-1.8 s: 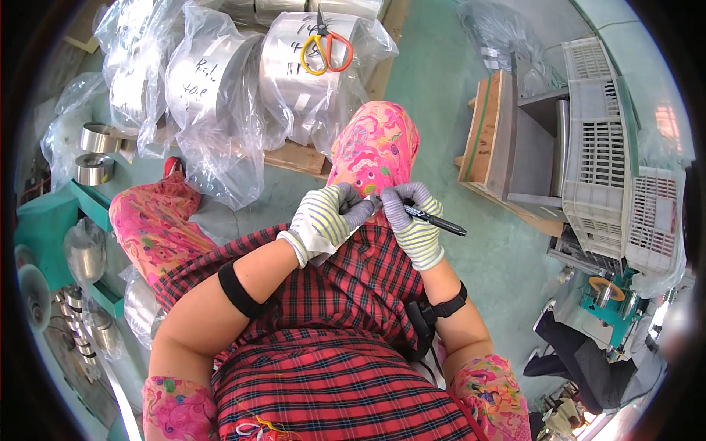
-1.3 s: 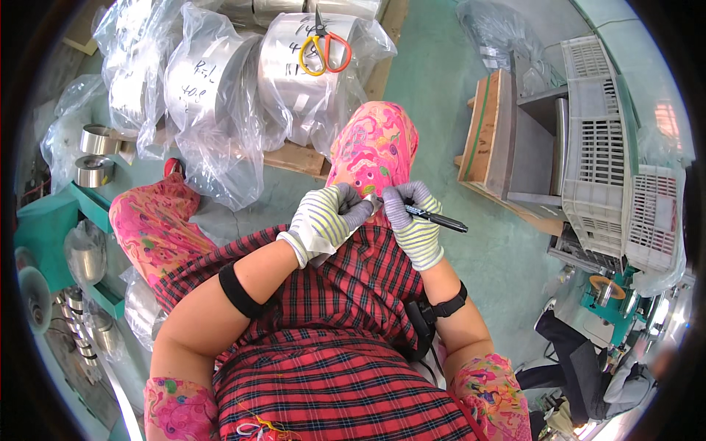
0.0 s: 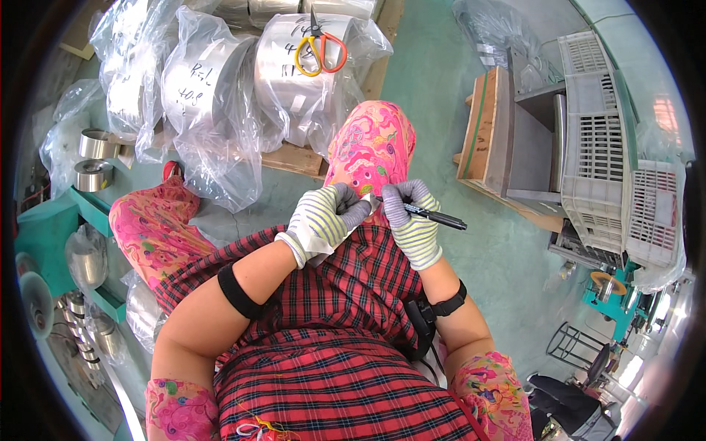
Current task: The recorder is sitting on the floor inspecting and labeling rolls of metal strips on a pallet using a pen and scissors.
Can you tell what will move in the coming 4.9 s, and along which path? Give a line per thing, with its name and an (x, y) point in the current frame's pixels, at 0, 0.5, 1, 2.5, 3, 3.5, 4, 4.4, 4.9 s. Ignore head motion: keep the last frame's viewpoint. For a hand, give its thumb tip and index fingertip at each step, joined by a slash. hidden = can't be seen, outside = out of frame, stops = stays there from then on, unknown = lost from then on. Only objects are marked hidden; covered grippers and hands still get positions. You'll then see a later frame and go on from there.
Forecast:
black marker pen: (434, 216) (432, 216) (453, 241) (524, 174) (220, 97) (141, 46) outside outside (239, 119)
right hand: (385, 188)/(394, 195) (382, 189)/(391, 195) (427, 193)/(423, 183) (511, 135)/(480, 128) (200, 83)/(194, 68) (142, 48)/(128, 41) outside outside (240, 110)/(245, 95)

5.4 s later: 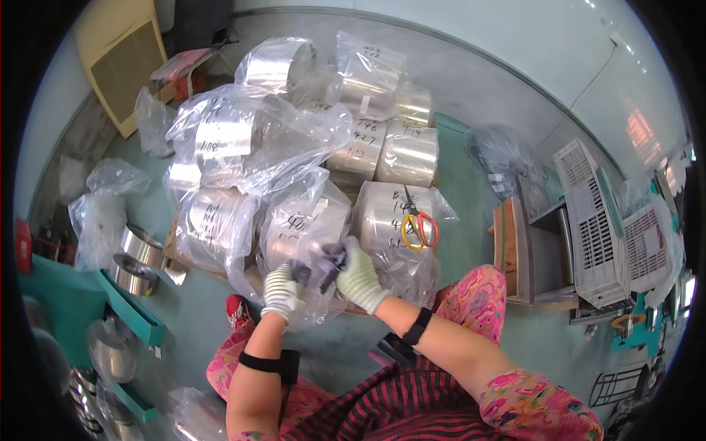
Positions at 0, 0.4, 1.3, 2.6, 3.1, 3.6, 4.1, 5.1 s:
black marker pen: (332, 272) (338, 272) (408, 269) (426, 227) (377, 297) hidden hidden (168, 300)
clear plastic roll bag: (303, 243) (303, 252) (324, 255) (321, 269) (292, 302) (292, 302) (316, 244) (337, 260)
left hand: (299, 276)/(292, 271) (287, 253)/(285, 264) (312, 262)/(306, 256) (289, 315)/(280, 304) (375, 318)/(351, 289) (237, 294)/(223, 272) (142, 311)/(145, 312) (142, 289)/(160, 291)
right hand: (326, 263)/(336, 250) (342, 269)/(342, 255) (424, 268)/(435, 258) (428, 229)/(434, 211) (378, 303)/(364, 303) (286, 301)/(271, 281) (303, 279)/(306, 279) (399, 270)/(388, 266)

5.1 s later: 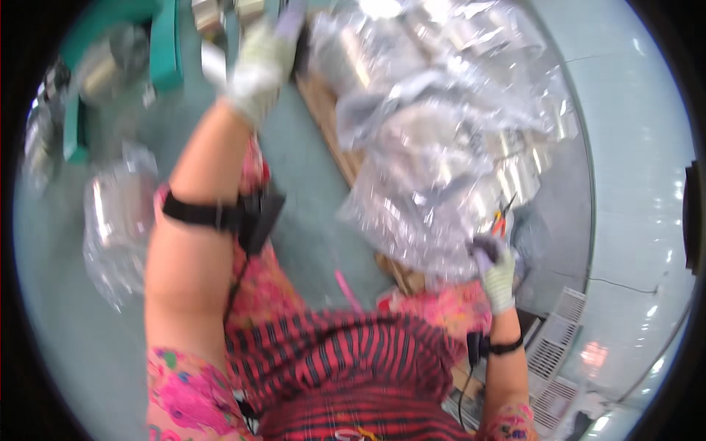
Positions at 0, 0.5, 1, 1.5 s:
black marker pen: (301, 50) (401, 54) (385, 91) (259, 91)
left hand: (300, 8)/(303, 34) (430, 64)/(434, 97) (403, 84)/(405, 104) (280, 83)/(288, 95)
right hand: (478, 248)/(476, 237) (479, 49)/(481, 32) (452, 4)/(472, 1) (451, 24)/(469, 13)

